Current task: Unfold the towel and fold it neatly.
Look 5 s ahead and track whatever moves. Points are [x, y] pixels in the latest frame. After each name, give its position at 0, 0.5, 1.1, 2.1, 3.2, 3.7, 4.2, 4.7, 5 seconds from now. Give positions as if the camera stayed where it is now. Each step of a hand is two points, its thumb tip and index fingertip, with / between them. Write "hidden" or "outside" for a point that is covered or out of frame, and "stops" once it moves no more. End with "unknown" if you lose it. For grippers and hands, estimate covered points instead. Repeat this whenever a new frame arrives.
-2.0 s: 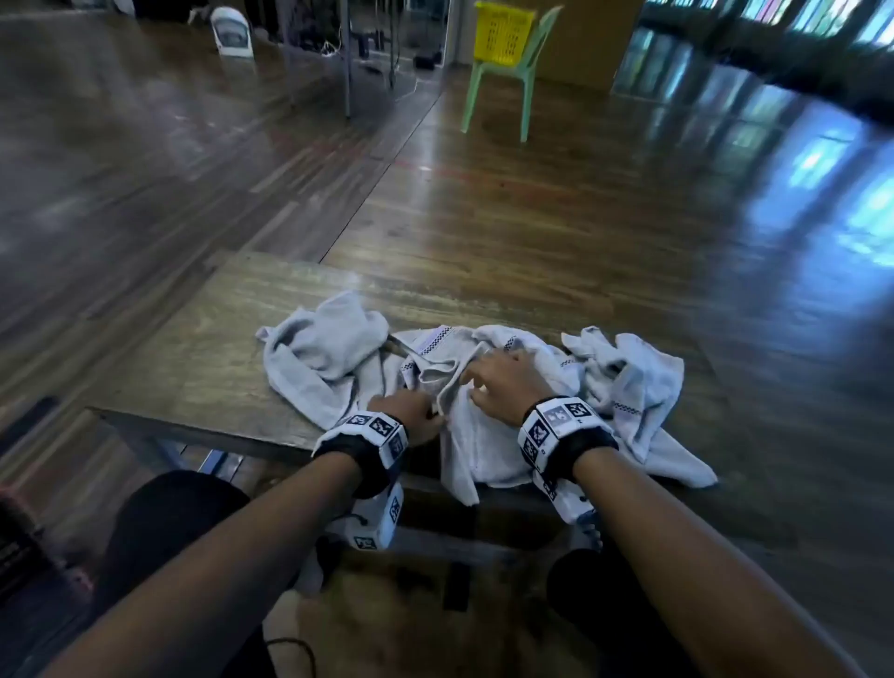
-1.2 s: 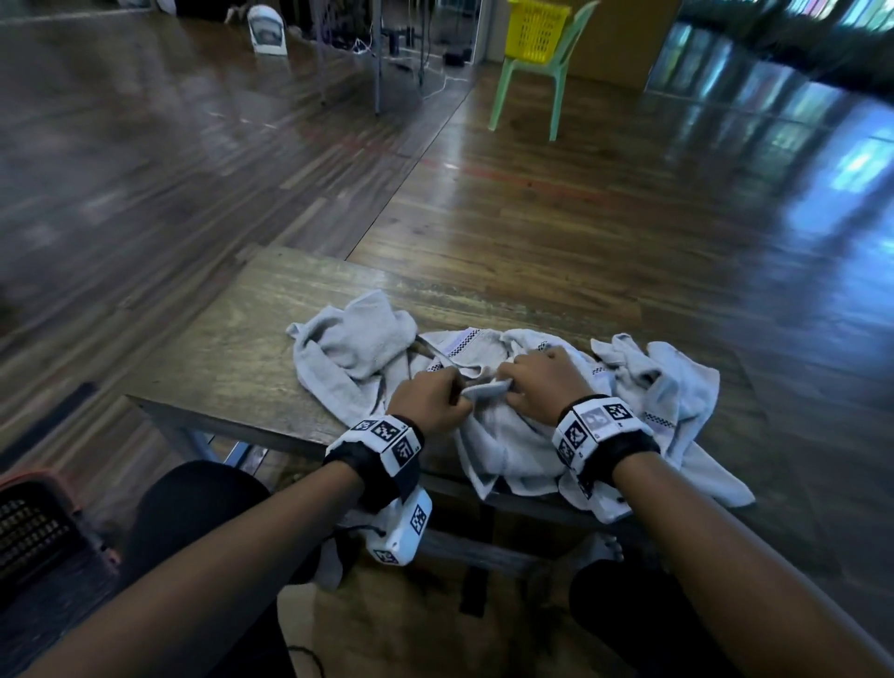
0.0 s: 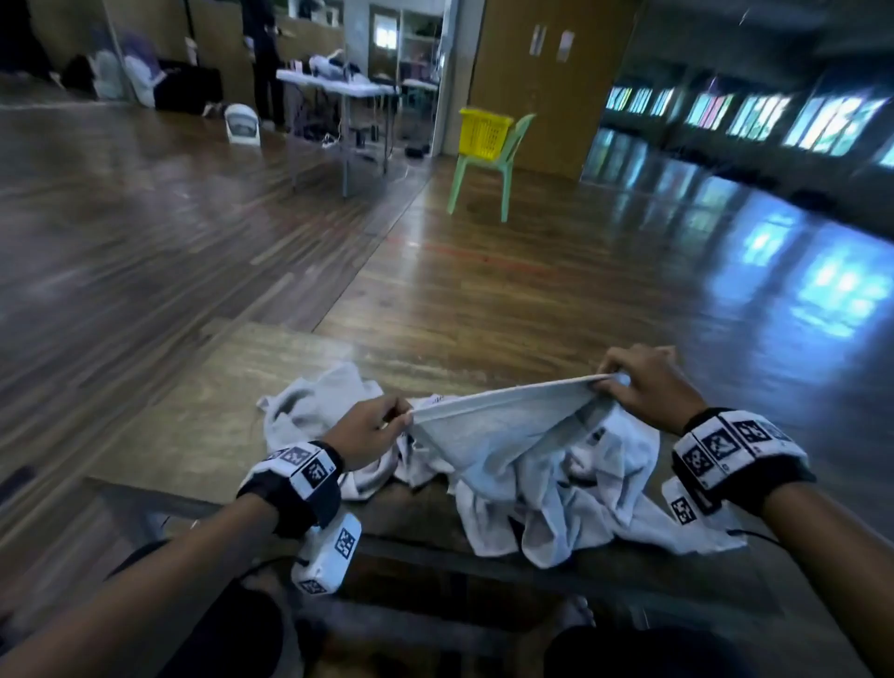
white towel with checkered stripe: [514, 454] [546, 272] [658, 57] [561, 153] [475, 272] [453, 379] [443, 433] stops
left hand: [411, 415]/[406, 428] [455, 16]/[446, 36] outside outside [359, 28]/[363, 27] [349, 263]/[354, 264] [333, 466]/[337, 461] [341, 488]/[344, 487] [328, 495]/[341, 479]
right hand: [589, 380]/[598, 382] [755, 109]/[755, 113] outside outside [626, 71]/[634, 73] [564, 289]/[563, 290] [541, 507]/[537, 499] [530, 497]/[523, 492] [519, 496]/[522, 495]

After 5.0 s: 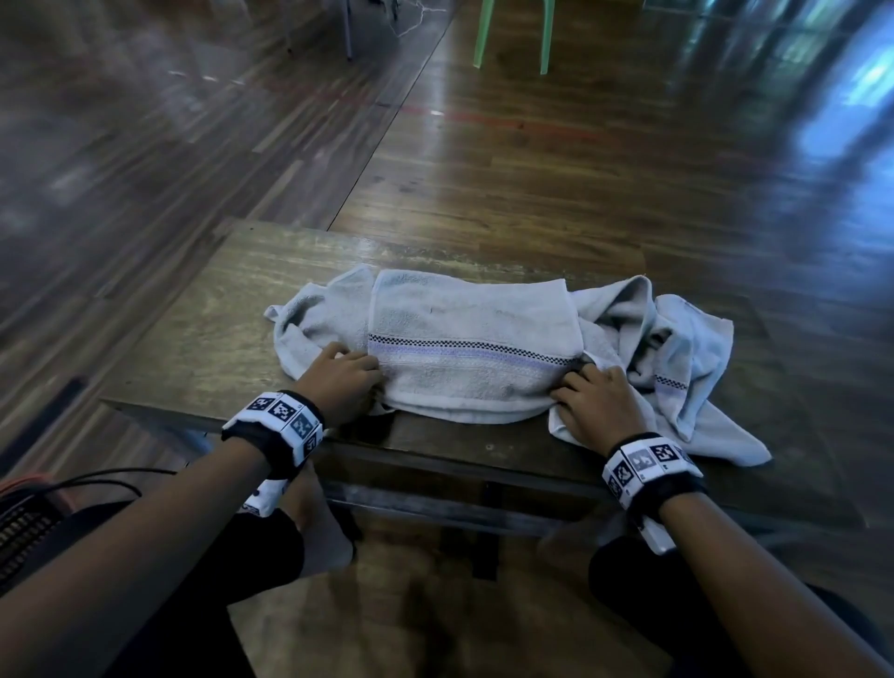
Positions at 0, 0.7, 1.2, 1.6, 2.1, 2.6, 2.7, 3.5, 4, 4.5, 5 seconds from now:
white towel with checkered stripe: [474, 345] [474, 334] [465, 330] [480, 325] [558, 248] [506, 342] [497, 328] [477, 378] [478, 375] [477, 375] [483, 365]
left hand: [350, 412]/[364, 396] [366, 334]/[366, 328] [332, 311]/[338, 305] [322, 298]/[317, 291] [257, 5]/outside [349, 173]/[343, 170] [357, 206]/[355, 204] [357, 410]/[371, 398] [357, 404]/[367, 398] [357, 414]/[372, 399] [374, 374]/[373, 357]
right hand: [562, 409]/[567, 407] [567, 402]/[567, 398] [598, 372]/[593, 355] [648, 339]/[639, 333] outside [704, 210]/[689, 208] [678, 235]/[661, 239] [575, 450]/[568, 442] [578, 428]/[573, 422] [577, 450]/[566, 428] [589, 408]/[581, 389]

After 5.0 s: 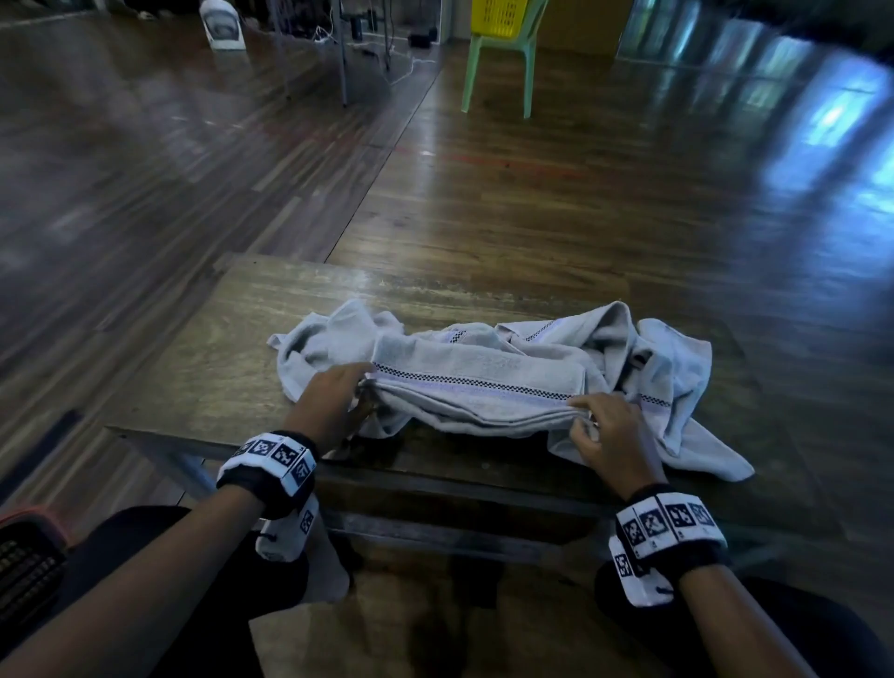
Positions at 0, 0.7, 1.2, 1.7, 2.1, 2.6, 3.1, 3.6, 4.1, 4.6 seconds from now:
white towel with checkered stripe: [478, 386] [507, 408] [494, 433] [479, 428] [475, 420] stops
left hand: [376, 395]/[374, 380] [361, 362]/[374, 363] [334, 366]/[341, 374] [353, 360]/[359, 366] [386, 349]/[383, 352] [394, 362]/[379, 359] [390, 348]/[375, 350] [388, 372]/[388, 364] [393, 354]/[389, 355] [390, 352]/[393, 354]
right hand: [579, 424]/[571, 407] [655, 384]/[638, 369] [651, 413]/[643, 415] [600, 398]/[597, 402] [574, 382]/[574, 377] [575, 399]/[581, 393] [576, 388]/[585, 384] stops

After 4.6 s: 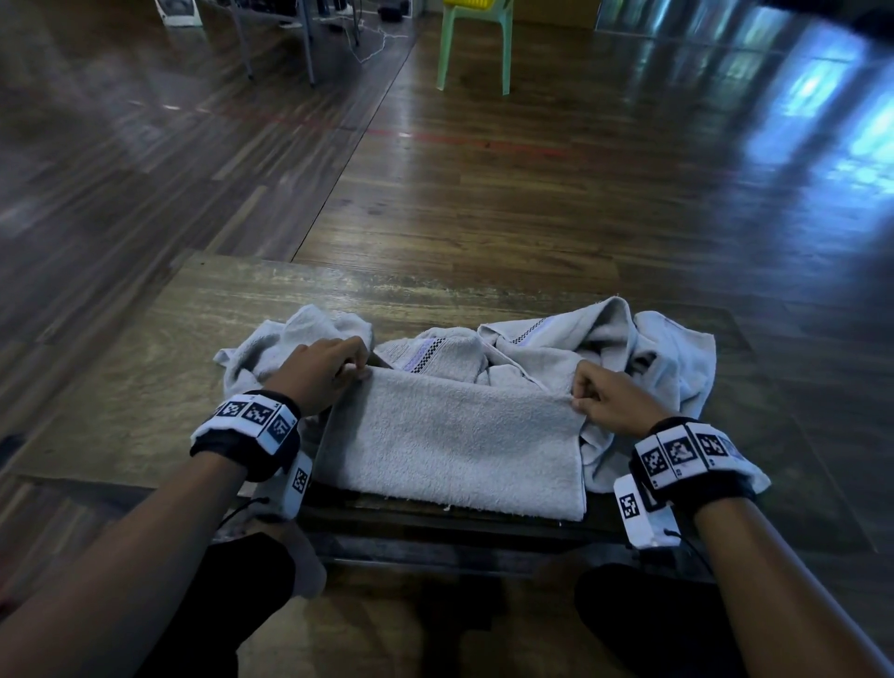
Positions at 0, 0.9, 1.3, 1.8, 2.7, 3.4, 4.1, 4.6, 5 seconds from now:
white towel with checkered stripe: [454, 442] [431, 425] [416, 427] [395, 426] [395, 428] [397, 442] [363, 442] [370, 441] [378, 440]
left hand: [357, 367]/[360, 369] [466, 429]/[462, 391] [440, 429]/[412, 373] [469, 485]/[452, 416] [498, 516]/[492, 510] [434, 486]/[421, 495] [298, 455]/[284, 459] [310, 452]/[299, 445] [324, 457]/[308, 461]
right hand: [575, 404]/[581, 399] [542, 377]/[540, 374] [532, 385]/[533, 382] [515, 399]/[513, 394] [521, 401]/[508, 394] [508, 391]/[492, 369] [340, 359]/[347, 363] [347, 373]/[344, 364] [361, 381]/[350, 352]

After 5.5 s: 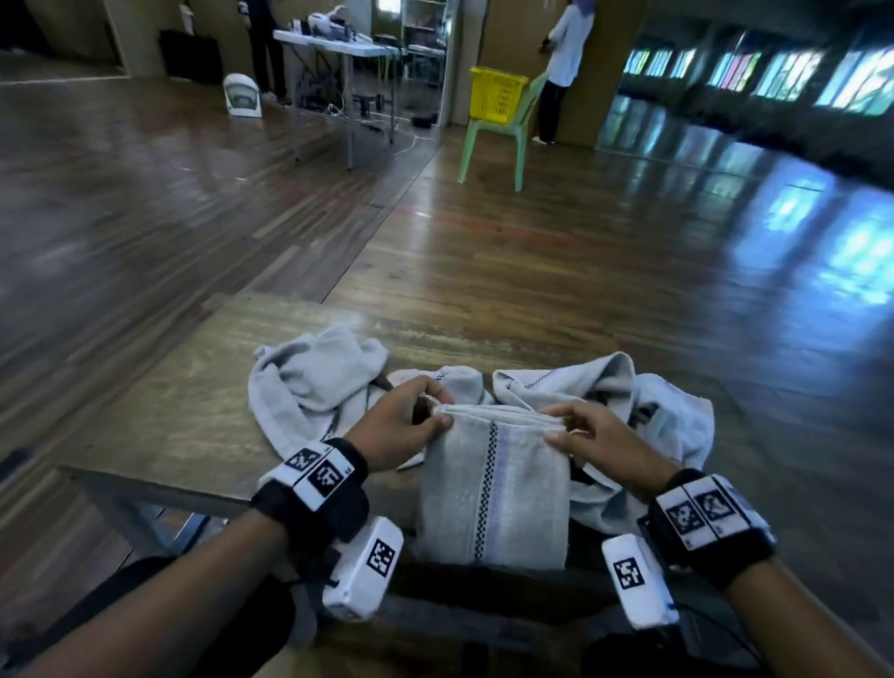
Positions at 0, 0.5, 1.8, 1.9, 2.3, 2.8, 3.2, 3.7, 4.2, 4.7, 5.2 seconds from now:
white towel with checkered stripe: [494, 486] [498, 497] [497, 499] [497, 500] [498, 498] [499, 495] [499, 497] [501, 490] [502, 487] [515, 492] [510, 490]
left hand: [449, 413]/[448, 408] [470, 428]/[476, 424] [469, 434]/[468, 432] [469, 435]/[465, 432] [468, 434]/[466, 431] [464, 432]/[459, 431] [467, 435]/[466, 434] [470, 423]/[468, 418] [469, 419]/[471, 411] [518, 477]/[502, 436] [494, 476]/[476, 425]
right hand: [544, 435]/[537, 416] [539, 451]/[553, 439] [542, 459]/[545, 448] [544, 463]/[547, 449] [543, 454]/[542, 444] [544, 448]/[545, 440] [544, 451]/[545, 441] [553, 436]/[547, 429] [548, 442]/[543, 434] [523, 471]/[531, 436] [532, 478]/[541, 443]

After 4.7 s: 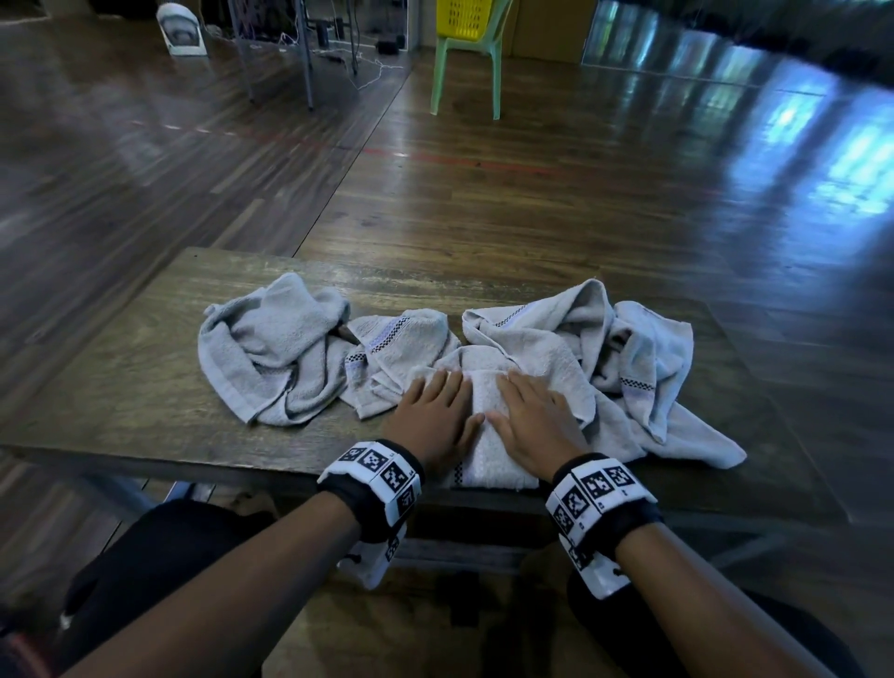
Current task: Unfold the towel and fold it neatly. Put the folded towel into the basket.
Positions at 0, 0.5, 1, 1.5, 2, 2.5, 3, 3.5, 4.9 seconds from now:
white towel with checkered stripe: [482, 431] [477, 430] [468, 430] [484, 430] [523, 461] [494, 350] outside hidden outside
left hand: [481, 416]/[468, 376] [458, 417]/[441, 367] [421, 420]/[394, 444] [451, 408]/[440, 423] [456, 441]/[431, 464] [388, 325]/[388, 304] unknown
right hand: [490, 409]/[498, 374] [498, 416]/[509, 380] [515, 412]/[530, 445] [525, 419]/[523, 423] [573, 433]/[565, 423] [585, 288]/[562, 276] outside unknown

